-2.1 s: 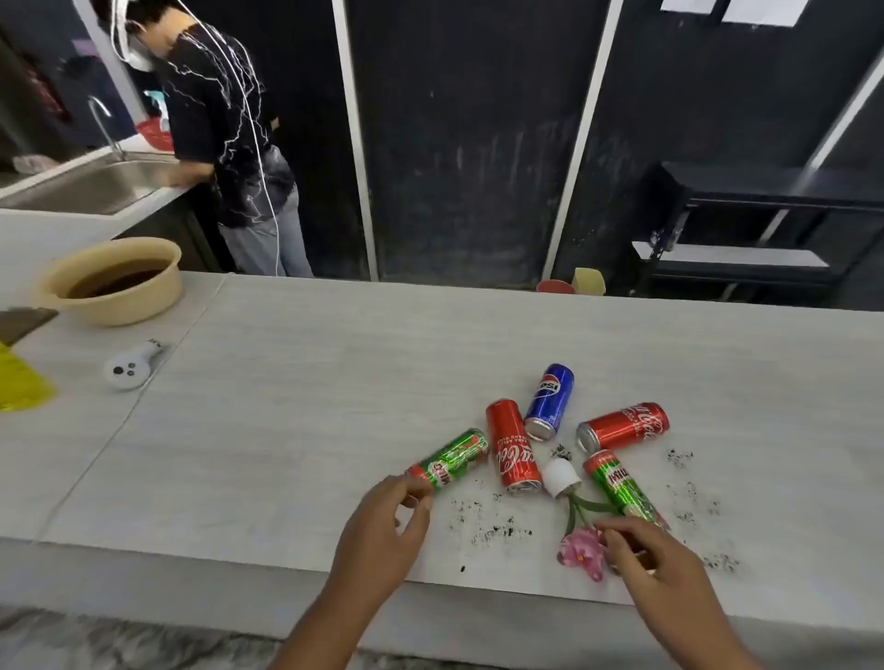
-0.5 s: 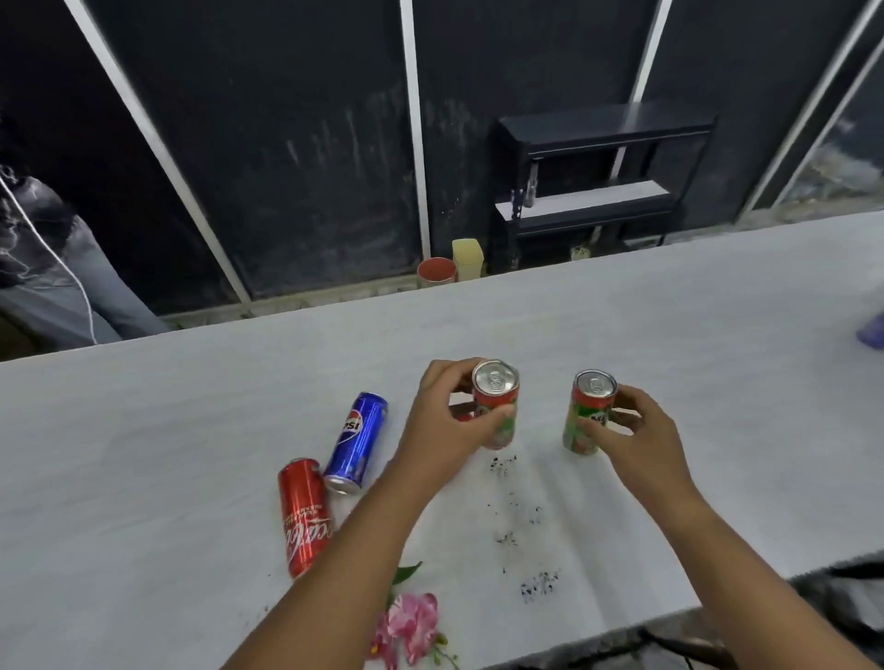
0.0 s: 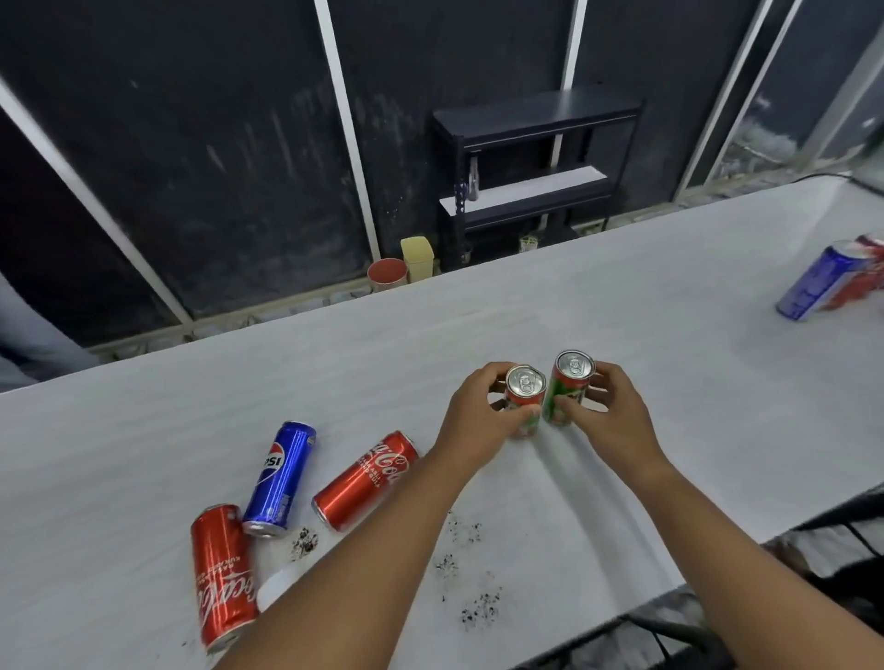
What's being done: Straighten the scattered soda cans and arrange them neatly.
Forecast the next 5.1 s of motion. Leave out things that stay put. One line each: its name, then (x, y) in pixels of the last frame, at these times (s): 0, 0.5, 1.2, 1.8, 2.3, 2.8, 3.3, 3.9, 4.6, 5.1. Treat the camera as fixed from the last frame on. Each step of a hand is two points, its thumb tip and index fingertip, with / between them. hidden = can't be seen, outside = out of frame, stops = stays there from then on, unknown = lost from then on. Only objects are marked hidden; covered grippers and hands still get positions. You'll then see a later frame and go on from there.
red Coca-Cola can: (224, 575) (224, 575) (224, 575) (220, 575) (220, 574) (203, 555) (184, 513) (173, 504) (155, 513) (181, 474)
red Coca-Cola can: (365, 479) (365, 479) (365, 479) (361, 482) (332, 491) (318, 509) (301, 503) (302, 502) (304, 498) (349, 483)
left hand: (536, 411)/(522, 373) (532, 426)/(496, 367) (209, 518)/(182, 489) (228, 668)/(190, 534) (224, 651)/(206, 532) (187, 592)/(177, 519) (140, 506)/(167, 496) (128, 489)/(163, 473) (165, 501)/(152, 470) (215, 484)/(164, 438)
right hand: (560, 405)/(580, 369) (570, 420)/(603, 385) (391, 476)/(408, 438) (353, 467)/(394, 429) (334, 490)/(342, 432) (323, 516)/(323, 455) (304, 523)/(292, 457) (303, 521)/(302, 452) (303, 520)/(304, 457) (336, 503)/(357, 447)

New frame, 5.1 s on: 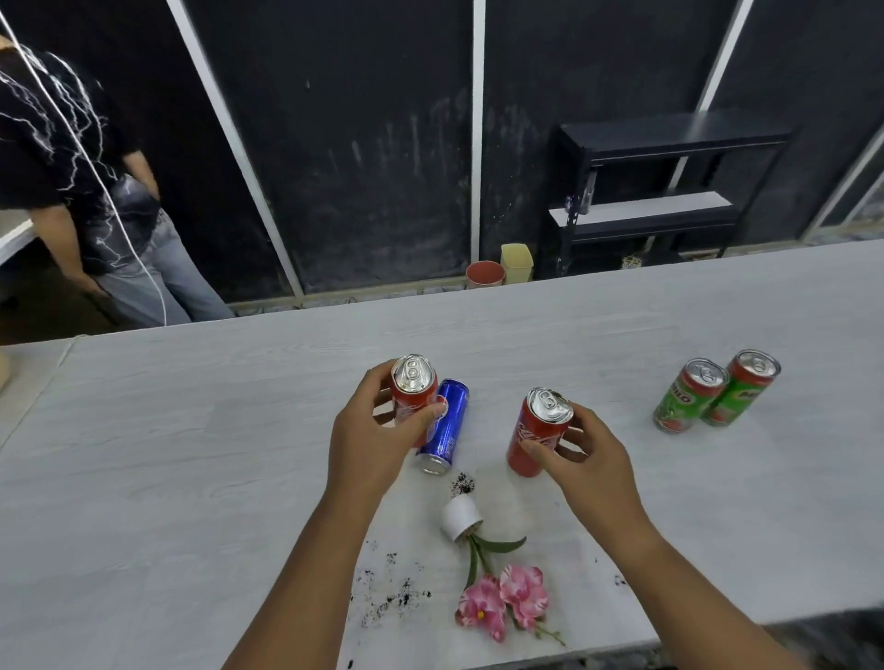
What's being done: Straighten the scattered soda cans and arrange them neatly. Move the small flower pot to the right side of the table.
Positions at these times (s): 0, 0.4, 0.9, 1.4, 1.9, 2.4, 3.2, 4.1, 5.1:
red Coca-Cola can: (413, 394) (614, 415) (727, 432) (718, 439) stops
red Coca-Cola can: (539, 432) (705, 439) (792, 435) (784, 436) stops
blue Pepsi can: (443, 427) (443, 427) (443, 427) (443, 427) (443, 427) (460, 419) (667, 483) (811, 498) (811, 498)
left hand: (440, 407)/(403, 362) (647, 433)/(614, 379) (764, 460)/(725, 402) (705, 481)/(670, 422) (467, 440)/(425, 404) (476, 436)/(465, 442) (626, 521)/(602, 445) (541, 458)/(531, 422) (340, 505)/(344, 482)
right hand: (526, 446)/(547, 403) (691, 446)/(724, 416) (772, 444)/(808, 415) (753, 480)/(800, 455) (655, 518)/(667, 490) (624, 505)/(638, 483) (659, 480)/(694, 446) (776, 525)/(851, 519) (456, 547)/(432, 512)

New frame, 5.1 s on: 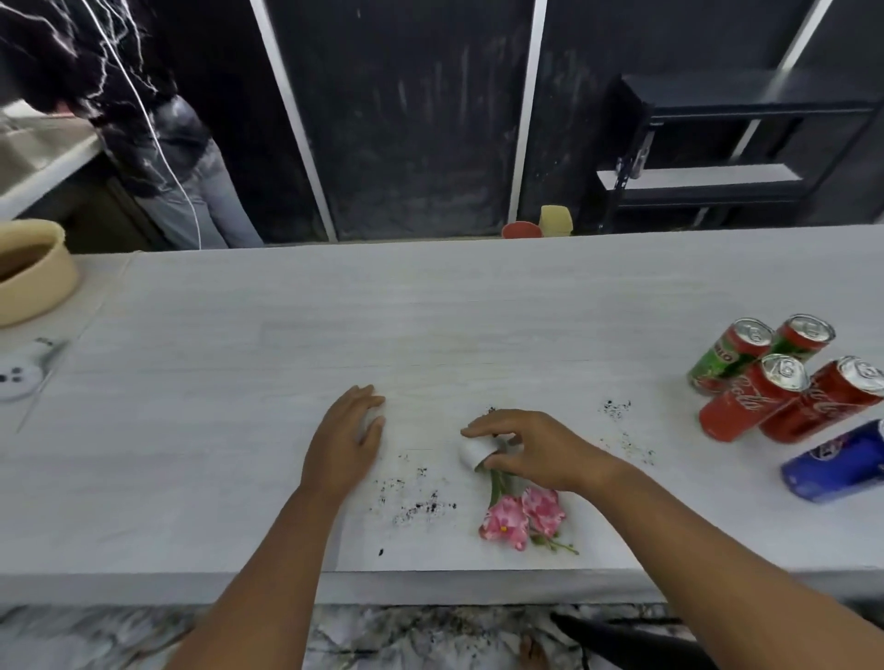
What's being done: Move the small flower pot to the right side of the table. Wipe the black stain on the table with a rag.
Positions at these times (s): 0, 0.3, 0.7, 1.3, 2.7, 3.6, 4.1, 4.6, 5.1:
small white pot with pink flowers: (492, 467) (497, 442) (524, 434) (519, 403) (630, 332) stops
left hand: (375, 423)/(380, 404) (377, 422)/(380, 402) (376, 421)/(381, 401) (377, 422)/(380, 401) (380, 420)/(385, 403) outside outside outside outside
right hand: (483, 466)/(464, 433) (492, 435)/(493, 414) (521, 424)/(508, 410) (525, 427)/(527, 395) (630, 386)/(655, 367) outside outside outside outside

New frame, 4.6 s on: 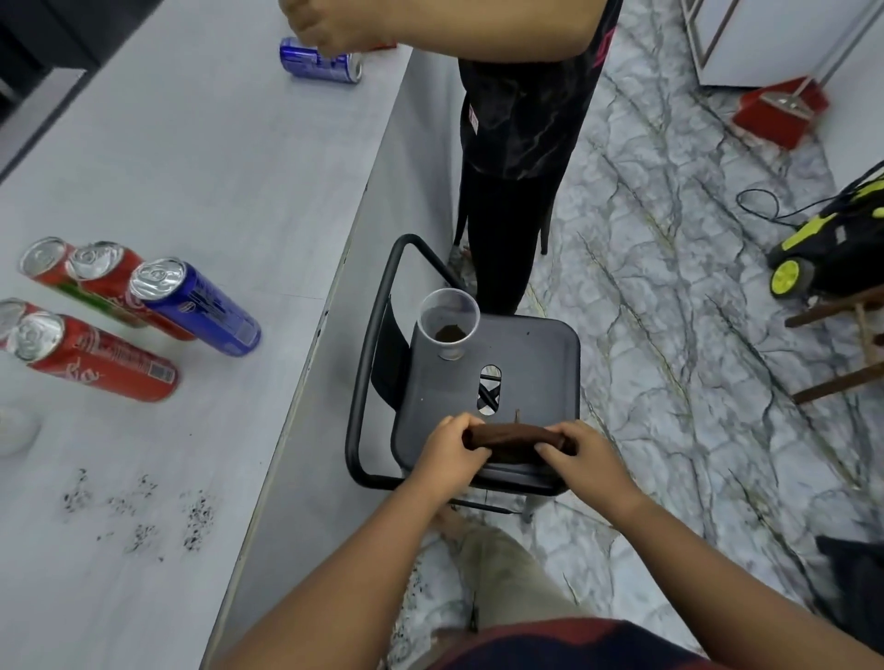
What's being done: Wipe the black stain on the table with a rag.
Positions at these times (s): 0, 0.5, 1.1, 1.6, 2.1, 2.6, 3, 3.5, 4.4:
brown rag: (517, 439) (478, 429) (157, 584) outside outside outside outside outside outside
left hand: (486, 450)/(486, 433) (442, 444)/(442, 421) (109, 621)/(122, 584) outside outside outside outside outside outside
right hand: (541, 447)/(537, 443) (516, 418)/(502, 409) (199, 496)/(207, 512) (50, 662)/(31, 659) outside outside outside outside outside

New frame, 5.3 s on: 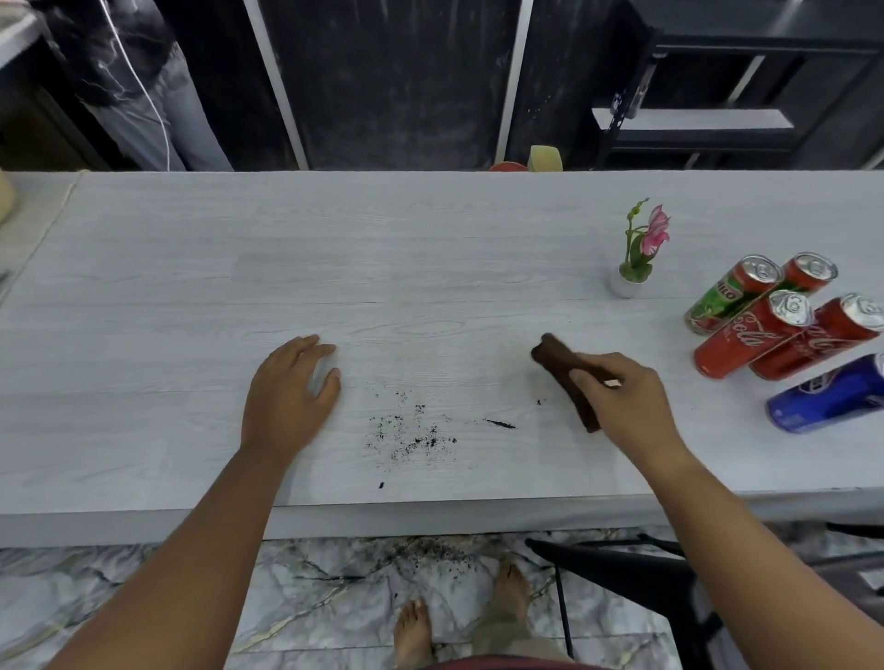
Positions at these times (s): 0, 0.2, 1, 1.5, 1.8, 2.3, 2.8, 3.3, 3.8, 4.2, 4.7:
brown rag: (568, 377) (650, 369) (683, 403) (606, 425) (592, 426) (555, 421) (590, 397) (447, 359) (371, 351) (378, 385) (378, 347)
left hand: (332, 371)/(327, 351) (332, 371)/(328, 351) (329, 376)/(327, 352) (328, 376)/(326, 350) (328, 375)/(325, 350) (325, 379)/(319, 353) (315, 394)/(311, 362) (302, 396)/(291, 359) stops
right hand: (576, 376)/(569, 357) (662, 370)/(659, 350) (691, 404)/(690, 391) (609, 441)/(612, 430) (601, 427)/(603, 420) (559, 438)/(559, 429) (597, 414)/(599, 409) (462, 371)/(455, 353) (388, 359)/(373, 347) (391, 390)/(378, 376) (389, 342)/(375, 332)

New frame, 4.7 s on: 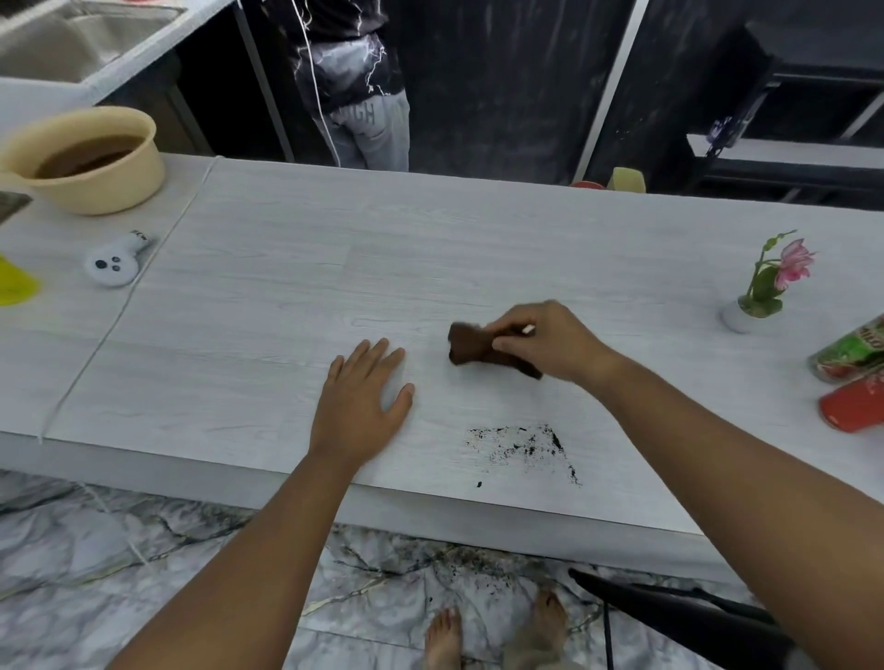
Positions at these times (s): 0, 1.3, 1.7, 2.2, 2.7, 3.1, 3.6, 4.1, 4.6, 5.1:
brown rag: (488, 348) (479, 437) (574, 327) (558, 371) (570, 299) (539, 400) (527, 324) (619, 417) (669, 429) (692, 334)
right hand: (499, 345)/(488, 334) (498, 442)/(483, 432) (584, 331)/(575, 317) (572, 368)/(563, 354) (582, 310)/(572, 298) (556, 411)/(542, 402) (541, 334)/(531, 325) (637, 419)/(629, 403) (681, 447)/(678, 429) (708, 340)/(700, 324)

